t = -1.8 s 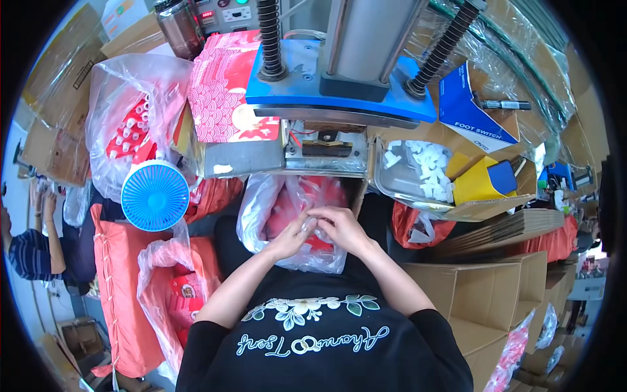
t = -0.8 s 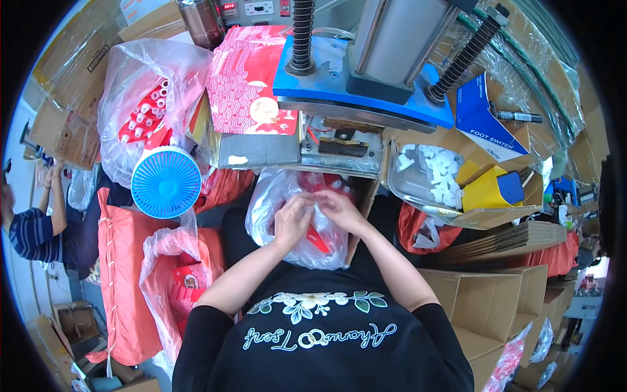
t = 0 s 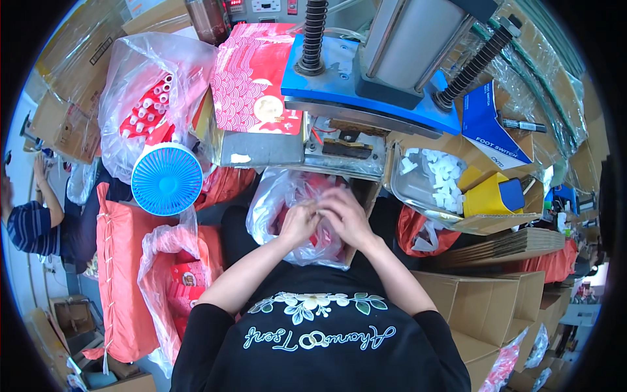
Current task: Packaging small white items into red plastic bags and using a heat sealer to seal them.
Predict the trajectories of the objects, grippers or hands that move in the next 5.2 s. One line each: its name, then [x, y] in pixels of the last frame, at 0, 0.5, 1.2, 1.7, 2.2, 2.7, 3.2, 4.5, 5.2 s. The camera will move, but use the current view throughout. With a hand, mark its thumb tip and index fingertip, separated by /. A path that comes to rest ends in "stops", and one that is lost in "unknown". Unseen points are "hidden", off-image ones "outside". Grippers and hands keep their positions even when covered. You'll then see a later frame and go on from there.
clear bag full of red pouches: [300, 217] [304, 215] [303, 217] [306, 219] [319, 222] [442, 287] [538, 323] hidden hidden
clear plastic liner bag: hidden hidden hidden hidden hidden hidden [291, 190] [299, 213] [308, 210]
left hand: [321, 213]/[321, 203] [317, 218]/[317, 215] [306, 206]/[302, 204] [306, 202]/[305, 198] [309, 181]/[307, 172] [222, 178]/[225, 169] [248, 188]/[244, 184] [245, 225]/[240, 224] [259, 232]/[257, 220]
right hand: [326, 211]/[324, 204] [328, 227]/[329, 225] [318, 206]/[313, 203] [314, 239]/[316, 240] [337, 300]/[329, 297] [453, 318]/[441, 294] unknown

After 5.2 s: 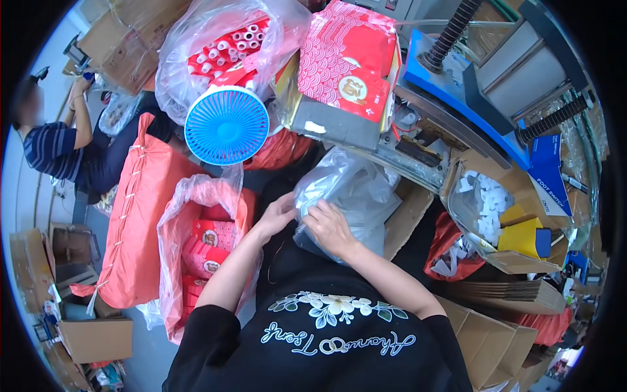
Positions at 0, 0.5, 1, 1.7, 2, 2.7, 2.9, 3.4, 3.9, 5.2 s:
clear plastic liner bag: [348, 201] [359, 217] [363, 214] [368, 220] [369, 218] [366, 221] [365, 221] [361, 219] [361, 210] [415, 226]
red printed pouch: hidden hidden hidden hidden hidden hidden hidden hidden [336, 88] [352, 120]
left hand: [301, 208]/[302, 195] [328, 196]/[319, 197] [335, 192]/[325, 152] [355, 180]/[358, 173] [367, 196]/[373, 186] [355, 148]/[354, 138] [357, 140]/[355, 130] [327, 145]/[325, 136] [320, 182]/[325, 174] [355, 159]/[359, 121]
right hand: [311, 226]/[305, 218] [389, 292]/[394, 285] [427, 199]/[432, 195] [439, 206]/[445, 204] [434, 203]/[440, 199] [437, 216]/[440, 210] [435, 217]/[438, 213] [437, 215]/[442, 211] [367, 220]/[374, 210] [473, 190]/[477, 182]

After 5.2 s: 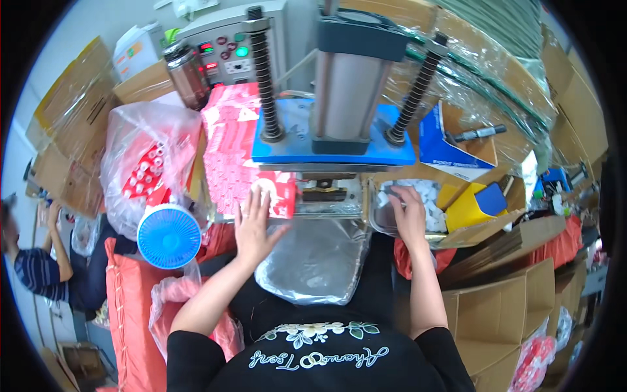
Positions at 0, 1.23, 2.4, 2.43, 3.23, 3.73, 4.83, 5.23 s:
red printed pouch: [263, 193] [331, 227] hidden hidden [309, 269] [309, 269] hidden hidden
red printed pouch: hidden [247, 175] [314, 252] [316, 260] [323, 220] stops
red printed pouch: hidden hidden [243, 175] [243, 175] [238, 176] [279, 230] [326, 216] [326, 216]
red printed pouch: hidden hidden hidden hidden hidden [239, 175] [255, 199] [287, 236]
white plastic spout: hidden hidden [331, 240] [331, 240] [324, 207] [320, 187] hidden hidden
white plastic spout: hidden hidden hidden hidden hidden [350, 216] [328, 196] [320, 189]
white plastic spout: hidden hidden hidden hidden hidden hidden [395, 206] [326, 230]
left hand: [278, 224]/[266, 193] [328, 214]/[328, 218] [303, 256]/[305, 248] [306, 254]/[307, 249] [282, 193]/[270, 183] [283, 243]/[284, 238] [269, 223]/[257, 200] [293, 250]/[294, 242]
right hand: [394, 197]/[395, 189] [393, 205]/[401, 194] [331, 246]/[331, 236] [331, 243]/[331, 232] [382, 227]/[381, 212] [354, 223]/[353, 212] [391, 207]/[392, 199] [334, 232]/[326, 221]

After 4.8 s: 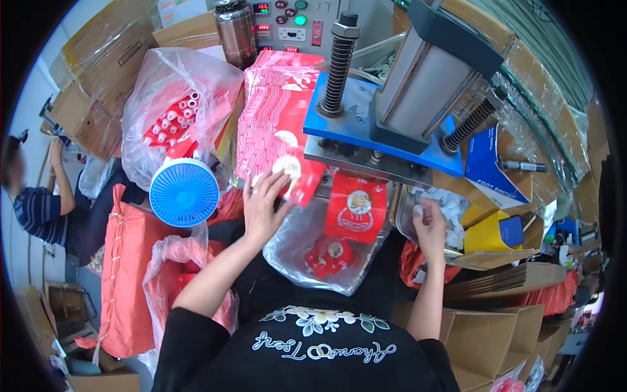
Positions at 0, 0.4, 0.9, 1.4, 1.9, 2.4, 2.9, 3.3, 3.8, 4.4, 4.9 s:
red printed pouch: [282, 171] [310, 217] [354, 213] [355, 206] [355, 206] hidden hidden hidden hidden hidden hidden
red printed pouch: hidden [272, 144] [272, 144] [279, 165] [316, 222] [352, 217] [351, 206] [351, 206] hidden hidden hidden
red printed pouch: hidden hidden hidden hidden [272, 145] [272, 145] [282, 172] [311, 217] [351, 215] [353, 207] [353, 207]
red printed pouch: hidden hidden hidden hidden hidden hidden hidden [272, 147] [272, 147] [278, 169] [336, 223]
white plastic spout: [419, 211] [352, 220] [360, 170] hidden hidden hidden hidden hidden hidden hidden hidden
white plastic spout: hidden hidden hidden hidden [364, 226] [361, 172] [358, 174] [355, 176] hidden hidden hidden
white plastic spout: hidden hidden hidden hidden hidden hidden [423, 203] [369, 217] [360, 172] hidden hidden
left hand: [291, 199]/[284, 172] [311, 233]/[314, 224] [346, 193]/[348, 196] [292, 193]/[285, 166] [318, 231]/[319, 227] [348, 195]/[348, 199] [289, 200]/[284, 172] [312, 229]/[313, 223] [347, 202]/[346, 207] [289, 199]/[281, 168] [325, 232]/[324, 230]
right hand: [415, 211]/[418, 203] [360, 223]/[355, 211] [434, 202]/[440, 196] [423, 206]/[428, 196] [366, 228]/[368, 216] [417, 197]/[423, 185] [417, 204]/[423, 188] [370, 221]/[370, 213] [417, 197]/[424, 188] [421, 200]/[425, 194] [409, 213]/[406, 202]

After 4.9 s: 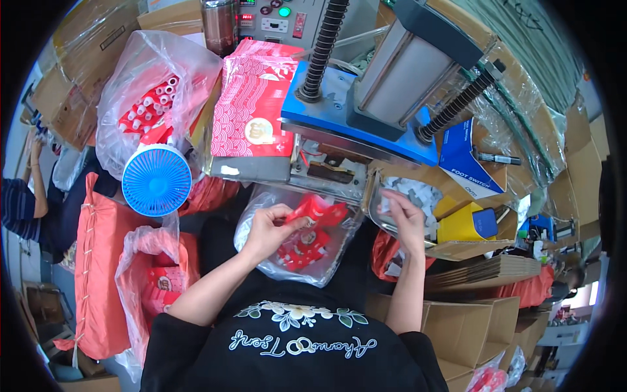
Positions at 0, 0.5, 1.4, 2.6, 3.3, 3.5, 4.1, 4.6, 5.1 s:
red printed pouch: [313, 213] [319, 240] [317, 226] [331, 200] hidden hidden hidden hidden hidden
red printed pouch: [252, 131] [252, 131] [252, 131] [275, 189] [336, 203] [331, 203] [332, 202] hidden hidden
red printed pouch: hidden hidden hidden [253, 133] [253, 133] [253, 133] [273, 185] [321, 218] [325, 199]
white plastic spout: [385, 203] [339, 226] [340, 216] hidden hidden hidden hidden hidden hidden
white plastic spout: hidden hidden hidden [368, 195] [340, 160] hidden hidden hidden hidden
white plastic spout: hidden hidden hidden hidden hidden hidden [384, 195] [334, 183] hidden
left hand: [302, 222]/[301, 220] [311, 243]/[311, 239] [315, 225]/[314, 223] [274, 202]/[274, 198] [332, 185]/[330, 191] [326, 181]/[325, 186] [269, 196]/[270, 192] [315, 210]/[312, 216] [307, 171]/[301, 160]
right hand: [386, 205]/[383, 194] [330, 240]/[341, 222] [338, 219]/[340, 211] [366, 200]/[370, 190] [415, 208]/[425, 203] [405, 224]/[412, 216] [385, 197]/[386, 191] [360, 201]/[364, 186] [401, 200]/[409, 192]

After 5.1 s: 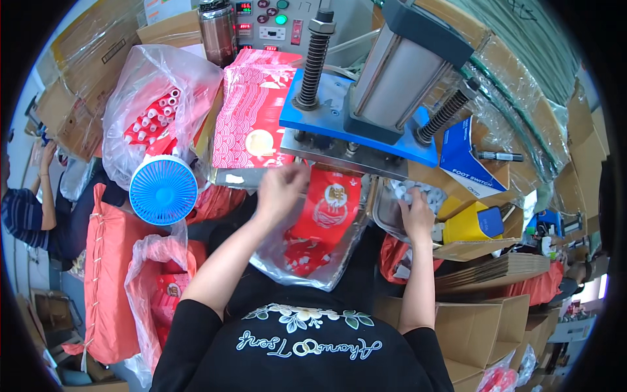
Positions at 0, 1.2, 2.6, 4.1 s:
red printed pouch: [253, 143] [333, 208] hidden hidden
red printed pouch: hidden [255, 143] [335, 211] hidden
red printed pouch: hidden hidden [255, 145] [336, 209]
left hand: [309, 177]/[303, 167] [326, 188]/[326, 194] [327, 193]/[327, 198] [329, 188]/[330, 194]
right hand: [405, 202]/[412, 194] [390, 214]/[397, 203] [396, 203]/[400, 193] [410, 217]/[418, 207]

